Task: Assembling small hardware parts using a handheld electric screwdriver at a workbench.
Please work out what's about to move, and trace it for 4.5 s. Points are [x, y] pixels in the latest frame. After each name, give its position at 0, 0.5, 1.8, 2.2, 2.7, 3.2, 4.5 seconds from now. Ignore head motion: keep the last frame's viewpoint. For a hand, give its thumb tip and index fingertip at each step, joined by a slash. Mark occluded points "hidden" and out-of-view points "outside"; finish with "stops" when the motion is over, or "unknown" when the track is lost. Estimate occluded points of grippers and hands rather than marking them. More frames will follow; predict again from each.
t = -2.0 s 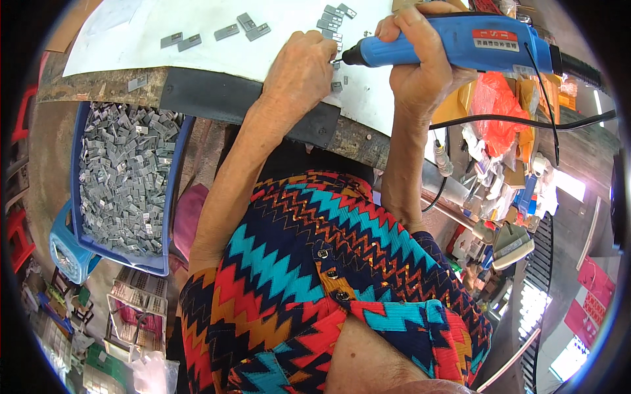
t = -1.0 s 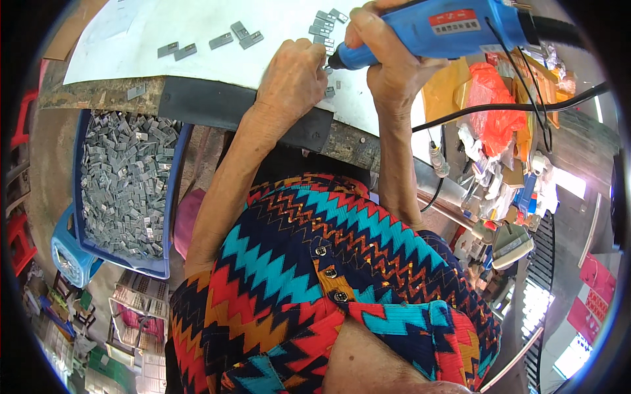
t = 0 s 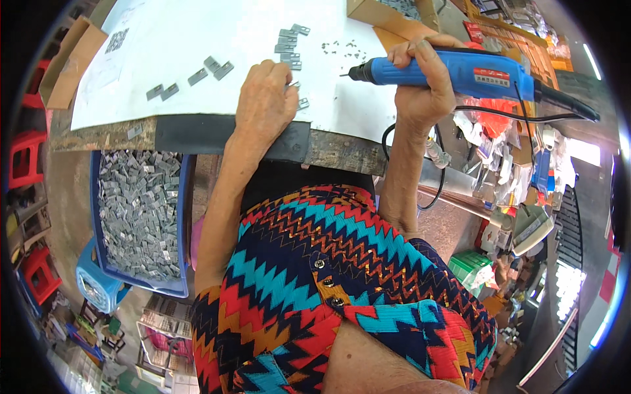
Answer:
blue electric screwdriver: [452, 73] [452, 63] [448, 84] [446, 82] [444, 84] [446, 90] [424, 50]
small gray rectangular plate: [294, 86] [241, 76] [230, 78] stops
left hand: [289, 88]/[286, 82] [236, 79]/[237, 71] [317, 87]/[310, 81] [317, 88]/[310, 83] [316, 92]/[311, 83] [291, 69]/[297, 59] [292, 79]/[289, 72]
right hand: [420, 47]/[433, 39] [425, 40]/[436, 32] [437, 65]/[446, 45] [437, 63]/[443, 45] [432, 65]/[439, 46] [441, 70]/[449, 56] [390, 30]/[396, 17]

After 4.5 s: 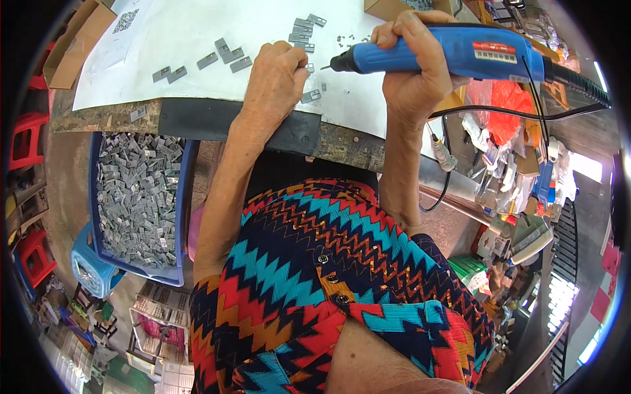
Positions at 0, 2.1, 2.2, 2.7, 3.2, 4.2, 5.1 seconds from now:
blue electric screwdriver: [446, 52] [402, 15] [402, 22] [403, 26] [399, 30] [474, 92] [458, 54]
small gray rectangular plate: [308, 69] [308, 68] [307, 70] [309, 71] [310, 68] [301, 73] [245, 61]
left hand: [304, 70]/[301, 62] [307, 73]/[300, 65] [306, 74]/[300, 66] [308, 75]/[301, 68] [308, 72]/[300, 66] [296, 74]/[288, 70] [236, 66]/[245, 55]
right hand: [413, 28]/[420, 16] [339, 8]/outside [335, 20]/[338, 9] [332, 23]/[315, 17] [335, 24]/[345, 13] [449, 63]/[460, 55] [435, 28]/[443, 26]

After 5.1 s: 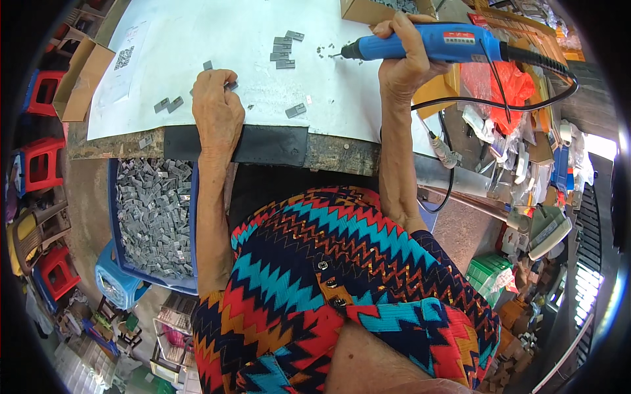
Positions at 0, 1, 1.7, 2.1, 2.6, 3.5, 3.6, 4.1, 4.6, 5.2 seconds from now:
blue electric screwdriver: [429, 43] [455, 79] [460, 84] [461, 87] [478, 107] [468, 107] [467, 107] [464, 110] [461, 110] [459, 105]
left hand: [226, 91]/[232, 80] [339, 76]/[338, 66] [344, 77]/[339, 69] [342, 77]/[338, 70] [329, 82]/[336, 79] [323, 87]/[334, 92] [323, 87]/[334, 95] [310, 86]/[330, 90] [287, 64]/[293, 53] [288, 80]/[289, 70]
right hand: [399, 21]/[408, 17] [436, 54]/[440, 45] [447, 57]/[448, 51] [450, 62]/[455, 55] [497, 95]/[499, 75] [479, 92]/[482, 65] [477, 95]/[482, 66] [474, 101]/[485, 71] [469, 96]/[478, 71] [454, 86]/[462, 60]

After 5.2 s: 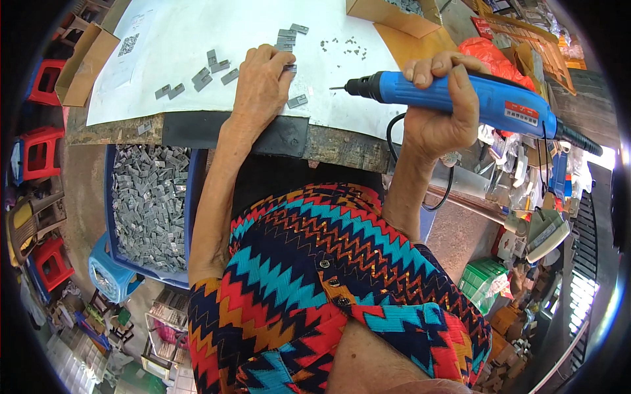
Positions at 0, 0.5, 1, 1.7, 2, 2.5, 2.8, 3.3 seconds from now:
blue electric screwdriver: [461, 97] [393, 21] [363, 12] [355, 15] [352, 17] [340, 10] [342, 13] [344, 18]
small gray rectangular plate: [289, 68] [292, 76] [297, 76] stops
right hand: [457, 78]/[465, 53] [347, 5]/outside [322, 2]/outside unknown

